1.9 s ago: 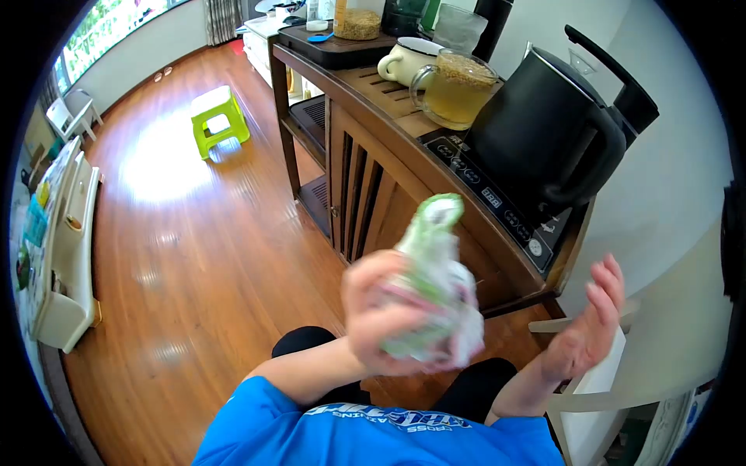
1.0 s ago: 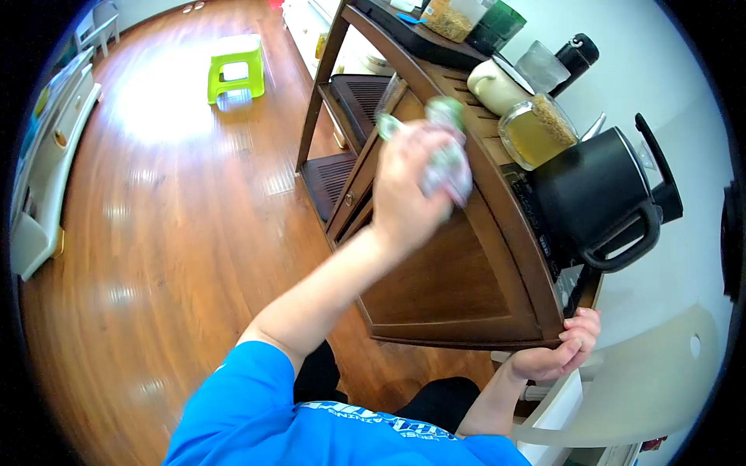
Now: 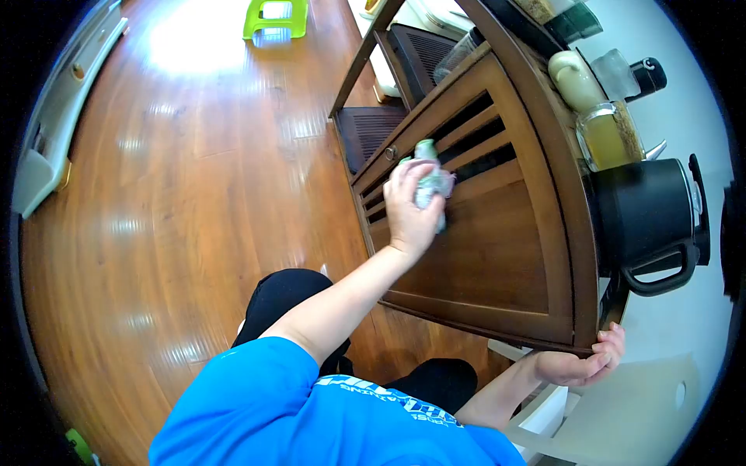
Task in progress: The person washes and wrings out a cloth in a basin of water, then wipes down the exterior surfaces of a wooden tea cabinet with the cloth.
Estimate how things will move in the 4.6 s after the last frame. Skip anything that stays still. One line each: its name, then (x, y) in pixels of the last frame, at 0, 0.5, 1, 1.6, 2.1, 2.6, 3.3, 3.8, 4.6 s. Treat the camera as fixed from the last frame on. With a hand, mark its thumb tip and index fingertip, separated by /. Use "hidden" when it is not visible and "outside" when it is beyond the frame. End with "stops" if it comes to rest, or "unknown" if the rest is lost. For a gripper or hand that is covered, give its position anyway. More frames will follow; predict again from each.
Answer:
white cloth with green and pink trim: (428, 183) (442, 247) (540, 306) (424, 231) (379, 250) (375, 226) (391, 305) (372, 255) (369, 161)
left hand: (434, 196)/(430, 169) (449, 271)/(461, 254) (534, 356)/(558, 352) (442, 241)/(438, 215) (389, 241)/(381, 233) (383, 215)/(375, 209) (390, 292)/(393, 299) (367, 237)/(370, 242) (396, 157)/(364, 134)
right hand: (604, 356)/(595, 347) (605, 353)/(595, 346) (607, 367)/(596, 350) (608, 369)/(597, 352) (608, 364)/(597, 351) (608, 362)/(603, 345) (610, 367)/(601, 349) (611, 358)/(607, 338) (611, 355)/(606, 334)

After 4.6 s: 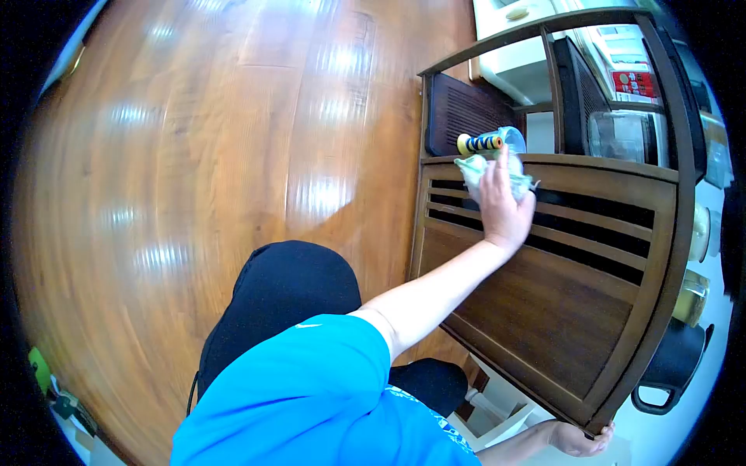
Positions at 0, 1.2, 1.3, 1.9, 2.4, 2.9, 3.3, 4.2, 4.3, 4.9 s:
white cloth with green and pink trim: (494, 178) (481, 226) (502, 228) (544, 259) (635, 287) (634, 287) (529, 242) (411, 214) (416, 207) (442, 202)
left hand: (524, 190)/(504, 147) (492, 221)/(473, 201) (518, 232)/(496, 204) (550, 283)/(557, 249) (626, 307)/(650, 268) (621, 293)/(655, 266) (525, 249)/(537, 219) (400, 196)/(419, 194) (401, 189)/(423, 190) (434, 185)/(447, 181)

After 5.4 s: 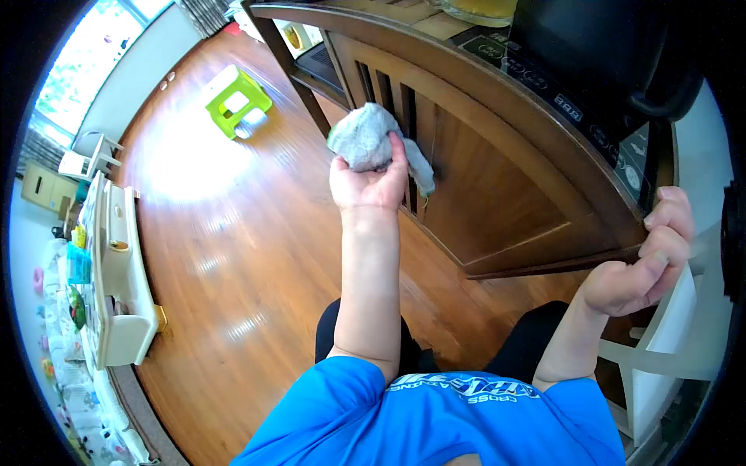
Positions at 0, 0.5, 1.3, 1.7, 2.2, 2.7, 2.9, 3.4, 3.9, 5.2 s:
white cloth with green and pink trim: (371, 140) (293, 145) (397, 185) (405, 215) (380, 214) (395, 196) (390, 189) (350, 101) (304, 37) (362, 142)
left hand: (341, 150)/(355, 123) (239, 163)/(265, 112) (407, 211)/(398, 191) (409, 237)/(409, 219) (386, 226)/(372, 215) (394, 200)/(383, 190) (389, 195)/(380, 182) (347, 122)/(333, 89) (327, 44)/(292, 21) (358, 138)/(351, 130)
right hand: (649, 247)/(646, 240) (647, 254)/(644, 241) (690, 276)/(697, 206) (693, 255)/(680, 207) (703, 261)/(703, 205) (693, 267)/(698, 215) (699, 263)/(695, 209) (670, 247)/(655, 239) (670, 250)/(656, 238) (683, 246)/(667, 215)

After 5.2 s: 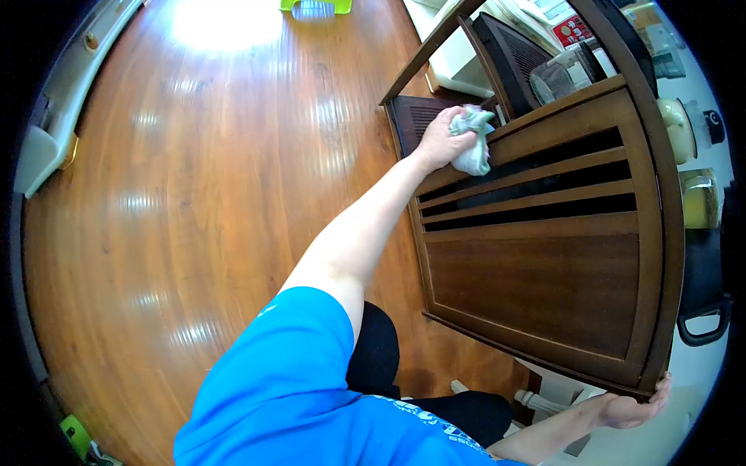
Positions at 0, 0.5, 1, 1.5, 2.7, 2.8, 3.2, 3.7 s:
white cloth with green and pink trim: (470, 139) (408, 214) (463, 124) (665, 129) (700, 272) (691, 314) (673, 372) (684, 178)
left hand: (473, 135)/(468, 118) (414, 215)/(412, 193) (461, 113)/(457, 98) (662, 156)/(670, 119) (675, 295)/(703, 288) (660, 343)/(692, 336) (644, 407)/(664, 401) (666, 194)/(693, 177)
right hand: (659, 400)/(661, 383) (661, 399)/(661, 382) (657, 404)/(657, 385) (663, 401)/(656, 399) (658, 402)/(652, 400) (660, 409)/(654, 397) (653, 433)/(663, 403) (659, 411)/(659, 401)

